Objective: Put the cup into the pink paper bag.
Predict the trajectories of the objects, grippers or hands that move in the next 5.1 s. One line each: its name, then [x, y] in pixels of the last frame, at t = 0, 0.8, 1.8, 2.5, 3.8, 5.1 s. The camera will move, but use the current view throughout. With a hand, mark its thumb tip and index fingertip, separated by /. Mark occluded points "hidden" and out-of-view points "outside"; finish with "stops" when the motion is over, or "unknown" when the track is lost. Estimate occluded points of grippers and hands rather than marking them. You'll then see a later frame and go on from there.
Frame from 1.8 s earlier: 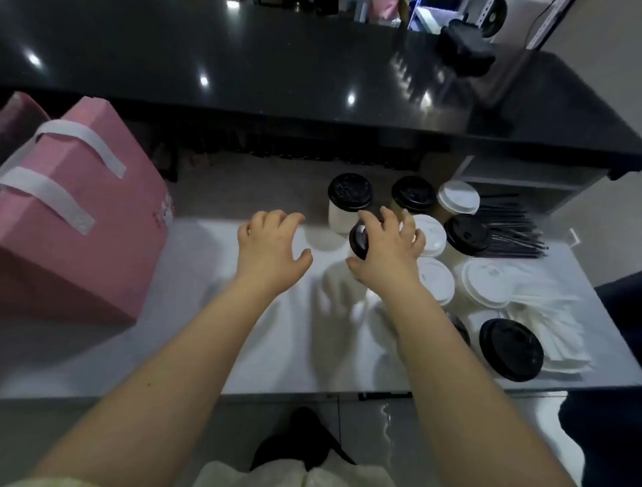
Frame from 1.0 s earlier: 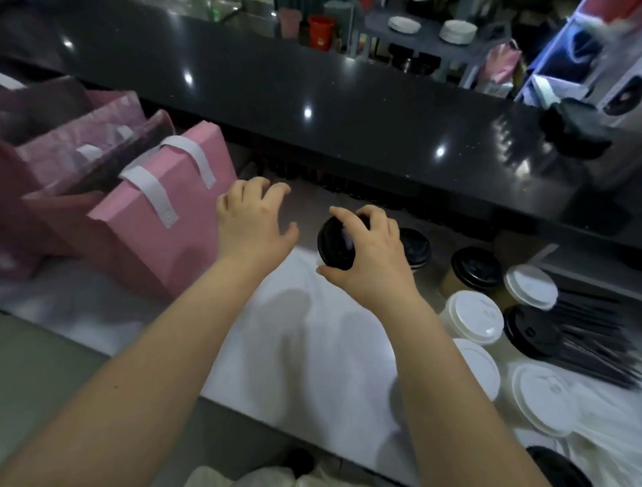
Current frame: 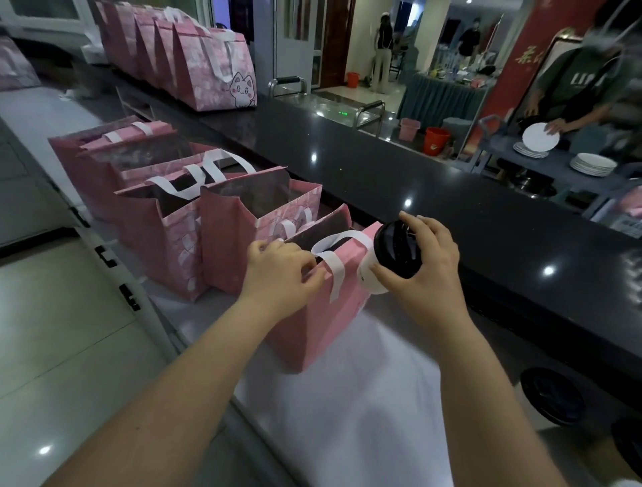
white paper cup with black lid: [389, 257] [426, 248] [502, 319] [475, 294] [328, 326] [336, 330]
pink bag with white handles: [319, 293] [343, 301] [367, 323] [363, 337] [345, 350] [347, 347]
left hand: [320, 265]/[310, 270] [343, 277]/[343, 280] [384, 314]/[388, 316] [347, 290]/[351, 285] [311, 369]/[338, 266] [329, 306]/[327, 258]
right hand: [373, 264]/[402, 211] [411, 253]/[443, 199] [477, 322]/[520, 265] [455, 299]/[501, 239] [320, 341]/[328, 291] [331, 326]/[334, 275]

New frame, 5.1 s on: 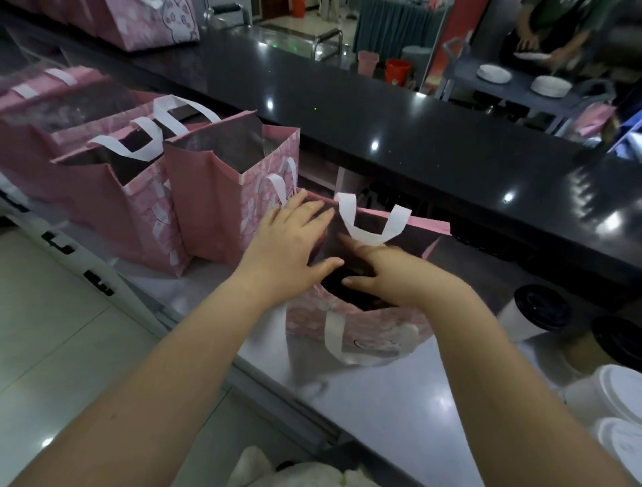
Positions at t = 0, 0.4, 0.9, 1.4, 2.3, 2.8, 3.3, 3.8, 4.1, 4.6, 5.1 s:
white paper cup with black lid: [532, 313] [532, 313] [532, 313] [548, 317] [547, 224] [439, 203] [416, 248] [388, 272] [384, 288] [374, 294] hidden
pink bag with white handles: [361, 296] [371, 284] [371, 284] [371, 284] [368, 280] [361, 284] [358, 287] [366, 296] [364, 299] [362, 301] [360, 307]
left hand: [339, 259]/[328, 209] [416, 234]/[419, 214] [541, 322]/[546, 300] [516, 321]/[517, 297] [429, 238]/[438, 221] [388, 279]/[398, 197] [387, 299]/[391, 205] [380, 302]/[388, 212] [383, 300]/[382, 210] [389, 319]/[385, 219] [386, 321]/[393, 221]
right hand: [342, 278]/[336, 227] [432, 258]/[425, 237] [593, 366]/[597, 328] [535, 344]/[554, 295] [545, 249]/[583, 176] [435, 223]/[455, 149] [416, 267]/[418, 212] [396, 290]/[389, 243] [384, 305]/[384, 254] [379, 310]/[382, 262] [365, 302]/[380, 259]

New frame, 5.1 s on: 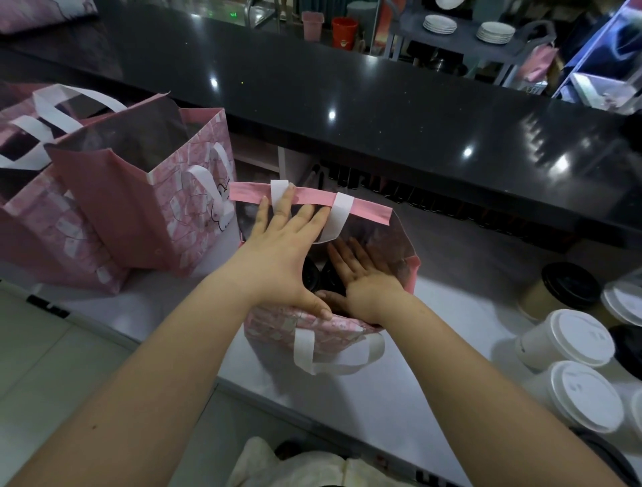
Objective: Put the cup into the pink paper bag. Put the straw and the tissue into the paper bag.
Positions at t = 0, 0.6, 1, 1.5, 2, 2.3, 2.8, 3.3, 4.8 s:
pink bag with white handles: [323, 289] [319, 284] [341, 255] stops
left hand: [334, 310]/[330, 200] [318, 287]/[319, 207] [330, 243]/[336, 202] [408, 232]/[414, 203] [537, 260]/[543, 231] [641, 314]/outside outside outside outside
right hand: [318, 288]/[330, 240] [332, 266]/[331, 212] [375, 254]/[381, 201] [438, 241]/[441, 211] [562, 293]/[573, 261] outside outside outside outside

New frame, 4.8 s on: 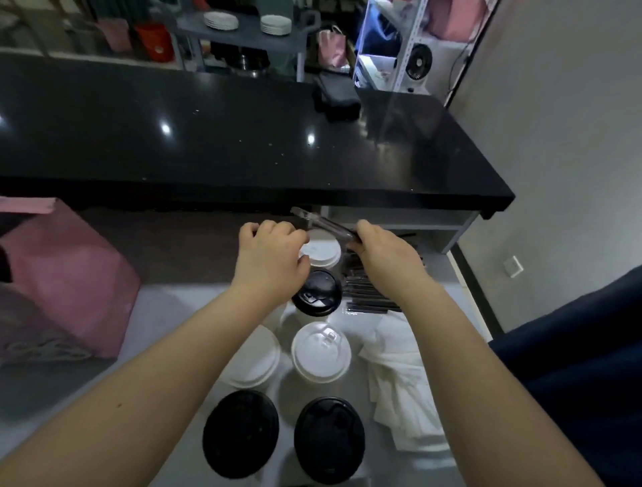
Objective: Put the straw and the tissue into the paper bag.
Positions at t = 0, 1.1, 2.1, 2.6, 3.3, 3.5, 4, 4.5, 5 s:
pink bag with white handles: [60, 286] [71, 286] [86, 290] [78, 287] [117, 311] stops
black wrapped straws: [329, 225] outside outside outside hidden hidden hidden hidden hidden
left hand: [302, 253]/[302, 239] outside outside outside outside outside [231, 272]/[247, 255] [401, 354]/[410, 335] [401, 356]/[412, 339]
right hand: [354, 242]/[361, 243] outside outside outside outside outside [273, 289]/[275, 277] [449, 385]/[445, 363] [425, 364]/[435, 334]

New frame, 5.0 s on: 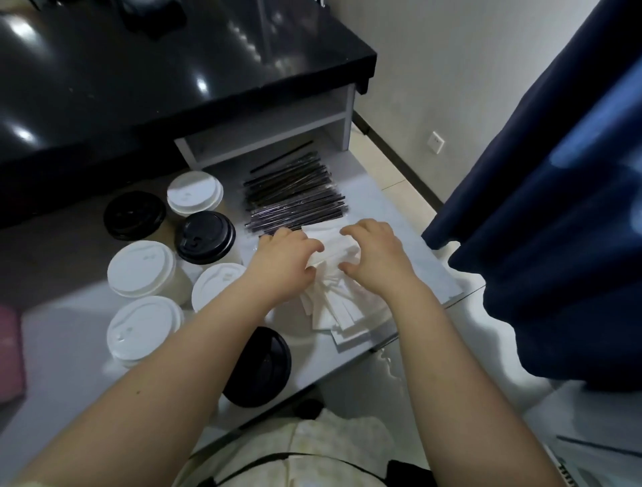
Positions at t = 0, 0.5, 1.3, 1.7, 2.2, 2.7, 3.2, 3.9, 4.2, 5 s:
pink bag with white handles: [10, 353] [10, 353] [10, 353] [10, 353] [10, 353] [10, 353] outside outside outside outside
white tissue: [336, 271] [328, 269] [330, 267] [322, 245] [260, 178] outside outside outside outside hidden
left hand: [314, 264]/[322, 244] [312, 258]/[321, 235] [303, 249]/[312, 227] [293, 235]/[301, 215] [211, 187]/[211, 143] outside outside outside outside outside
right hand: [340, 261]/[343, 230] [323, 270]/[324, 241] [327, 257]/[321, 255] [344, 232]/[335, 230] [298, 169]/[274, 153] outside outside outside outside outside

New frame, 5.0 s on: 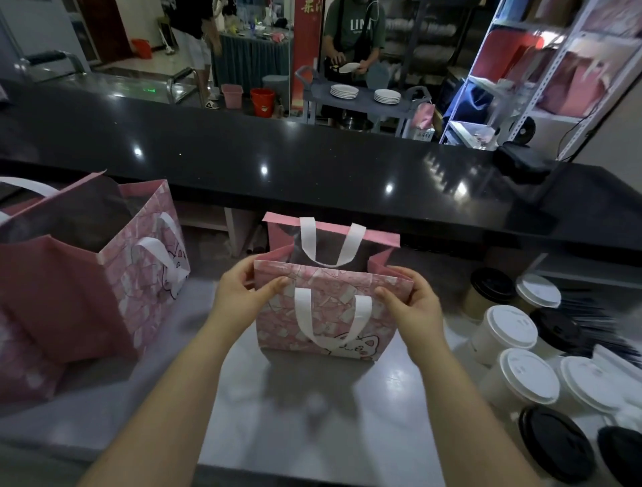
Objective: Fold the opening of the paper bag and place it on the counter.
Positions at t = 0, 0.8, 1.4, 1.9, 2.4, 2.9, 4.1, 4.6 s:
pink bag with white handles: [329, 296] [336, 325] [333, 320] [328, 326] [328, 326] [332, 326] [331, 331] [329, 332]
left hand: [290, 280]/[278, 253] [290, 320]/[286, 298] [299, 294]/[301, 291] [295, 280]/[287, 273] [312, 288]/[309, 273] [315, 289]/[311, 280] [309, 288]/[311, 280] [289, 298]/[299, 291]
right hand: [373, 291]/[385, 272] [399, 328]/[397, 313] [408, 306]/[409, 304] [405, 296]/[407, 288] [402, 291]/[415, 275] [393, 287]/[372, 261] [394, 319]/[405, 289] [404, 307]/[409, 293]

